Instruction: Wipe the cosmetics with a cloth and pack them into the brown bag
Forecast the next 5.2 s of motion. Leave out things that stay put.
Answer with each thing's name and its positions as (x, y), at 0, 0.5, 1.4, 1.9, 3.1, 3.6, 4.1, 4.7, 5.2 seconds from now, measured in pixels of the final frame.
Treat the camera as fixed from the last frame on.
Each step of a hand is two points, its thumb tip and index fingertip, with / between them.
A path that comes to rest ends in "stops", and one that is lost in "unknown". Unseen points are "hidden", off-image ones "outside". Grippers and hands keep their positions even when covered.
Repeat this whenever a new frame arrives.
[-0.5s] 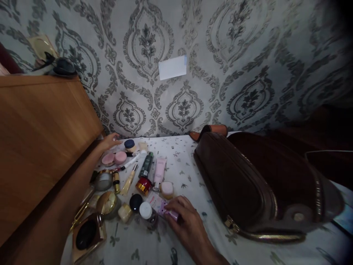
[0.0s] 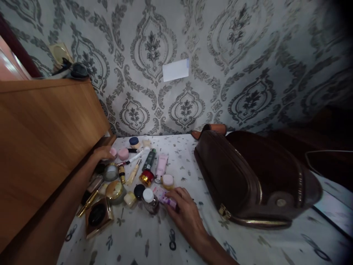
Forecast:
pink-lidded round jar: (117, 153) (120, 149) (166, 196) (220, 252) (221, 261) outside (213, 257) (215, 260) (226, 252)
small white cloth: hidden (111, 153) outside (192, 235) (205, 250) (211, 257) (184, 240) (190, 228) (211, 253)
right hand: (169, 202)/(163, 197) (171, 198)/(166, 196) (227, 258)/(208, 225) (232, 241)/(208, 217) outside/(202, 220) outside/(198, 225) (231, 253)/(206, 235) outside/(201, 219) (221, 252)/(206, 227)

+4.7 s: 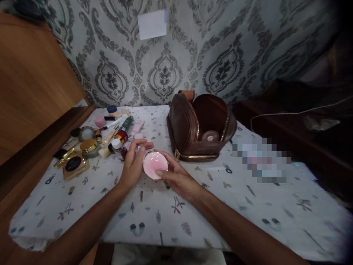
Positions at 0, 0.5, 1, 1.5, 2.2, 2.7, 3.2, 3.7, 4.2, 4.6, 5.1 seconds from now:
pink-lidded round jar: (155, 166) (161, 158) (160, 165) (165, 161) (164, 156) (157, 170) (161, 155) (164, 151) (165, 157) (165, 154) (171, 150)
small white cloth: (145, 155) (152, 161) (151, 162) (157, 166) (150, 156) (150, 164) (145, 148) (153, 156) (149, 153) (146, 151) (153, 155)
left hand: (144, 144)/(146, 142) (158, 164)/(158, 147) (156, 166)/(158, 149) (168, 173)/(159, 145) (154, 157)/(151, 142) (154, 160)/(160, 151) (142, 144)/(148, 141) (157, 157)/(153, 146) (150, 152)/(152, 144) (149, 148)/(149, 149) (158, 160)/(155, 147)
right hand: (156, 171)/(155, 151) (160, 161)/(157, 154) (160, 162)/(157, 155) (171, 155)/(159, 155) (173, 151)/(164, 149) (160, 168)/(152, 156) (171, 154)/(163, 151) (171, 150)/(170, 147) (171, 147)/(161, 148) (175, 148)/(168, 145) (183, 147)/(173, 140)

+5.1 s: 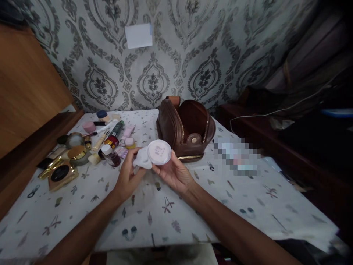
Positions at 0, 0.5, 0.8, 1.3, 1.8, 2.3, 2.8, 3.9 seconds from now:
pink-lidded round jar: (159, 153) (153, 160) (144, 161) (150, 165) (147, 172) (149, 163) (151, 156) (156, 162)
small white cloth: (142, 158) (144, 169) (136, 166) (140, 163) (139, 163) (138, 164) (137, 164) (145, 172)
left hand: (148, 163)/(144, 151) (157, 173)/(145, 148) (148, 164)/(143, 148) (144, 159)/(146, 150) unknown
right hand: (169, 149)/(161, 144) (156, 163)/(154, 150) (155, 162)/(151, 149) (156, 162)/(152, 154) (150, 173)/(151, 165) (159, 159)/(154, 162) (162, 154)/(155, 154) (154, 167)/(157, 161)

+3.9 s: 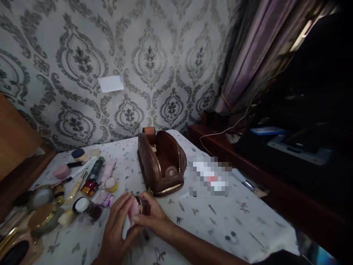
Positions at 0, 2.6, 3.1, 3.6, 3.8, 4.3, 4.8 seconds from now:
pink-lidded round jar: (137, 208) hidden hidden hidden hidden (159, 146) (159, 146)
small white cloth: (126, 225) hidden hidden (135, 228) (136, 230) (135, 227) (127, 233)
right hand: (133, 220)/(139, 205) (158, 153)/(159, 146) (157, 150)/(158, 144) (156, 138)/(157, 137) (151, 135)/(150, 138) (122, 196)/(125, 199) (115, 202)/(116, 200)

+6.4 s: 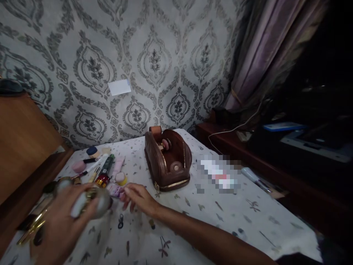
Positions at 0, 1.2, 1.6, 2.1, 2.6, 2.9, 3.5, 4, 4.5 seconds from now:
gold-lidded frosted jar: (98, 202) (141, 190) (145, 199) (137, 211) (140, 195) (137, 192) (135, 200) (135, 204) (133, 206)
small white cloth: (79, 205) (133, 207) (139, 204) (126, 211) (132, 210) (132, 207) (123, 211) stops
left hand: (103, 197)/(103, 188) (137, 204)/(140, 187) (142, 198)/(147, 186) (134, 187)/(137, 185) (126, 189)/(133, 183) (135, 200)/(129, 183) (122, 195)/(130, 188) (126, 196)/(127, 191) (127, 196)/(129, 193)
right hand: (124, 188)/(118, 197) (138, 201)/(138, 183) (136, 207)/(135, 187) (134, 217)/(128, 197) (133, 210)/(136, 186) (134, 207)/(138, 185) (140, 198)/(134, 193) (141, 201)/(129, 197) (142, 200)/(137, 194)

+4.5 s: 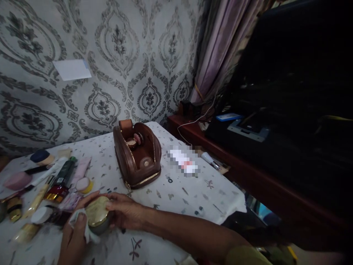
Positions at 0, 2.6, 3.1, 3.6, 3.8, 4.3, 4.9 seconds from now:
gold-lidded frosted jar: (99, 215) (96, 207) (97, 202) (99, 211) (98, 215) (101, 214) (101, 209)
small white cloth: (82, 224) (86, 216) (86, 202) (90, 228) (87, 231) (90, 233) (89, 207)
left hand: (88, 207)/(94, 200) (85, 192)/(96, 189) (100, 212)/(96, 201) (88, 200)/(93, 200) (83, 197)/(93, 202) (93, 196)/(99, 207) (84, 198)/(97, 193)
right hand: (105, 208)/(103, 199) (106, 198)/(104, 195) (94, 218)/(101, 189) (94, 231)/(96, 194) (92, 236)/(92, 201) (94, 239)/(92, 198) (94, 227)/(99, 191)

